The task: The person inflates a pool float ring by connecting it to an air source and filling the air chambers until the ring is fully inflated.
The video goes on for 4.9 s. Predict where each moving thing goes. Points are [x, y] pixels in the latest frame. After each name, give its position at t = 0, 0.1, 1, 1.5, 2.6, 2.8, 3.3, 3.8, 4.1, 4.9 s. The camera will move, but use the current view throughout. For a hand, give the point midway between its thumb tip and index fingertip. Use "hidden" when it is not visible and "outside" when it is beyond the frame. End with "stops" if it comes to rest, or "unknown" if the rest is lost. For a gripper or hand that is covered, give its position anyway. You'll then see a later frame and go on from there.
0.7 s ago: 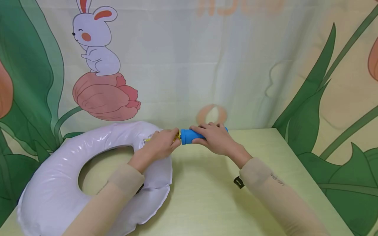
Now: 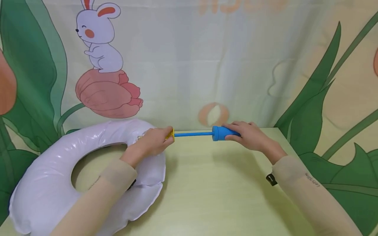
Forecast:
blue hand pump with yellow nozzle: [217, 133] [216, 134] [204, 132] [215, 130] [214, 136] [220, 132] [196, 138] [211, 137] [219, 134] [201, 140]
white inflatable pool ring: [88, 178] [90, 178] [96, 175] [93, 175] [102, 178] [99, 178] [100, 177] [96, 177] [89, 178] [94, 178]
left hand: [168, 136] [170, 135] [173, 135] [170, 133] [181, 141] [178, 139] [183, 140] [178, 141] [173, 141] [178, 143]
right hand: [216, 131] [215, 131] [204, 130] [214, 127] [213, 133] [218, 130] [198, 135] [210, 134] [217, 132] [201, 137]

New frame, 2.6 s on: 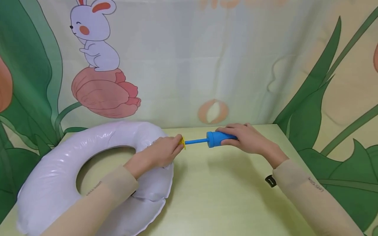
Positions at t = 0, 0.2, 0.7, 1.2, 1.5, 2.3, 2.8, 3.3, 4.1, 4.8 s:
blue hand pump with yellow nozzle: [213, 139] [220, 134] [195, 140] [210, 139] [218, 137] [199, 142] [218, 142] [193, 143] [220, 138] [188, 140]
white inflatable pool ring: [96, 180] [92, 180] [93, 179] [89, 179] [82, 180] [87, 180] [81, 181] [91, 178] [81, 178] [88, 176]
left hand: [179, 143] [176, 141] [181, 142] [176, 143] [171, 143] [175, 145] [172, 146] [178, 144] [169, 142] [175, 141]
right hand: [212, 135] [218, 132] [196, 137] [209, 136] [216, 134] [200, 139] [217, 137] [193, 140] [218, 135] [190, 137]

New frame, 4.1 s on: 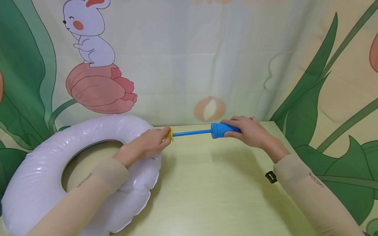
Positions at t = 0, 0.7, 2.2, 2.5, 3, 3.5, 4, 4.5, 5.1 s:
blue hand pump with yellow nozzle: [217, 130] [186, 133] [187, 136] [189, 138] [215, 127] [204, 127] [192, 135] [216, 130] [203, 130]
white inflatable pool ring: [82, 174] [89, 172] [87, 174] [87, 175] [79, 176] [86, 176] [92, 174] [86, 175] [88, 175]
left hand: [167, 136] [174, 135] [174, 136] [173, 138] [165, 134] [170, 134] [177, 137] [171, 136] [174, 136]
right hand: [215, 128] [187, 130] [187, 132] [191, 136] [214, 126] [204, 126] [192, 134] [215, 129] [202, 129]

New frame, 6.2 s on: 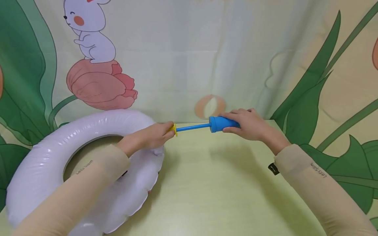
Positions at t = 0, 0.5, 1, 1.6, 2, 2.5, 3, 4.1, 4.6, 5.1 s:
blue hand pump with yellow nozzle: [215, 124] [205, 129] [183, 135] [207, 132] [217, 129] [199, 130] [191, 133] [190, 139] [188, 140] [187, 140]
left hand: [170, 132] [170, 136] [172, 136] [172, 137] [171, 136] [175, 134] [177, 138] [170, 148] [168, 149] [166, 146]
right hand: [214, 123] [203, 128] [185, 132] [205, 131] [215, 127] [198, 128] [190, 131] [191, 136] stops

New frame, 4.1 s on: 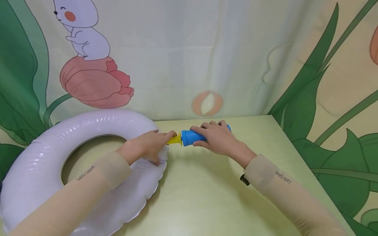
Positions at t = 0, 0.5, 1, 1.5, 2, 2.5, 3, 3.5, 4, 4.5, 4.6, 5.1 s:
blue hand pump with yellow nozzle: [188, 138] [186, 138] [184, 139] [184, 138] [182, 135] [195, 130] [205, 127] [185, 133] [207, 130] [199, 129] [194, 129] [193, 133]
left hand: [167, 147] [165, 148] [163, 145] [164, 146] [168, 139] [167, 137] [165, 138] [171, 137] [170, 135] [167, 133] [169, 132] [172, 134]
right hand: [188, 135] [187, 136] [186, 136] [185, 135] [183, 132] [194, 128] [203, 126] [185, 131] [206, 128] [198, 128] [193, 127] [193, 130]

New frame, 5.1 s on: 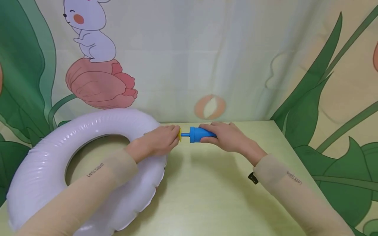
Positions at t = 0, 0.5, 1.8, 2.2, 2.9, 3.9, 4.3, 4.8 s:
blue hand pump with yellow nozzle: [196, 135] [220, 130] [213, 125] [192, 127] [204, 121] [197, 133] [214, 124] [204, 126]
left hand: [175, 136] [174, 135] [168, 130] [173, 132] [175, 132] [181, 136] [173, 132] [172, 131]
right hand: [196, 132] [218, 128] [211, 123] [192, 125] [203, 120] [197, 131] [212, 123] [202, 125]

